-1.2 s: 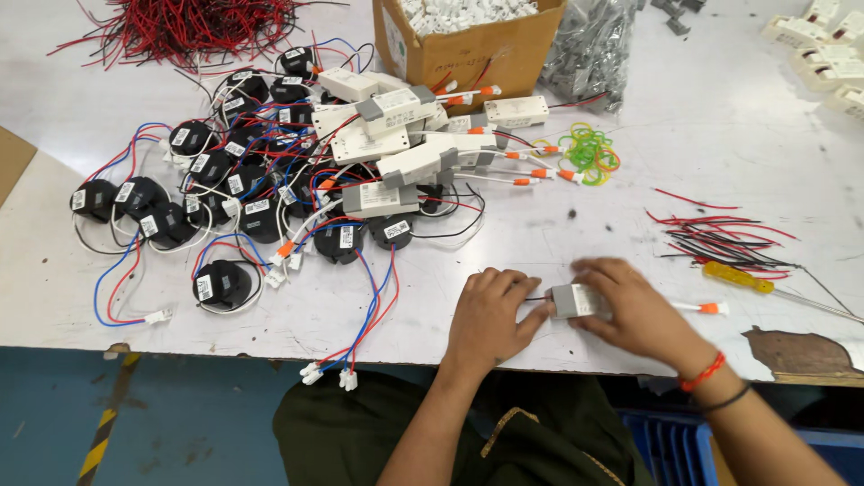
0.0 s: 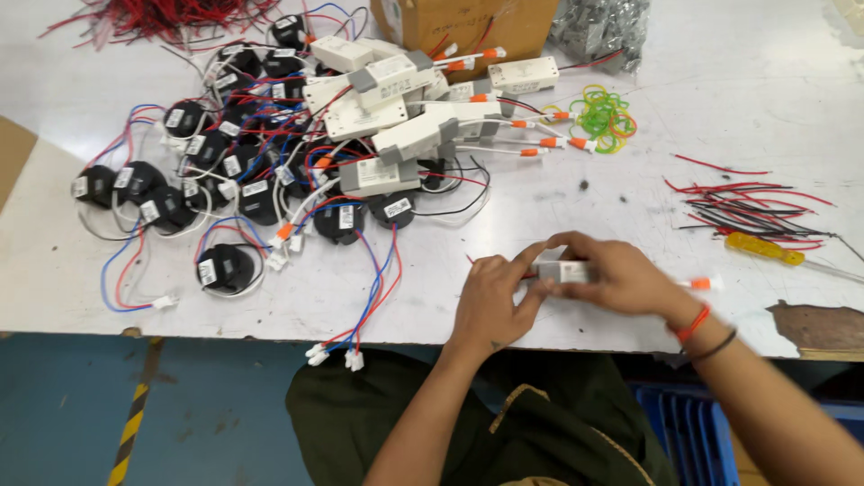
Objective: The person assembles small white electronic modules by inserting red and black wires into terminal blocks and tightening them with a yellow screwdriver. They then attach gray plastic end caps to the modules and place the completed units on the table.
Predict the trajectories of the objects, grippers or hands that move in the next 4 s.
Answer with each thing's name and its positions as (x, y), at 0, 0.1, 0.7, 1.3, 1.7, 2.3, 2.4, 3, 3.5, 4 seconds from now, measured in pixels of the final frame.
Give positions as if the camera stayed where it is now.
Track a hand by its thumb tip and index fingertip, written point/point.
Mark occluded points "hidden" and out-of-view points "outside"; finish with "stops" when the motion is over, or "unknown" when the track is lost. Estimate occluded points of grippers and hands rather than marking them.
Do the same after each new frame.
white electronic module with gray end caps: (572, 271) (576, 274) (578, 290) (571, 302) (566, 303) (562, 284) (560, 284) (557, 288) (424, 119) (403, 141)
left hand: (550, 291)/(548, 249) (553, 299)/(550, 256) (549, 303)/(552, 268) (550, 314)/(540, 287) (549, 310)/(538, 286) (544, 302)/(546, 267) (546, 301)/(542, 268) (548, 307)/(539, 276) (417, 158)/(389, 124) (447, 166)/(422, 113)
right hand: (558, 288)/(553, 250) (562, 278)/(550, 248) (570, 295)/(555, 269) (556, 318)/(554, 282) (557, 318)/(554, 286) (556, 305)/(555, 263) (553, 302)/(555, 264) (557, 305)/(555, 270) (610, 268)/(637, 240) (598, 270)/(615, 244)

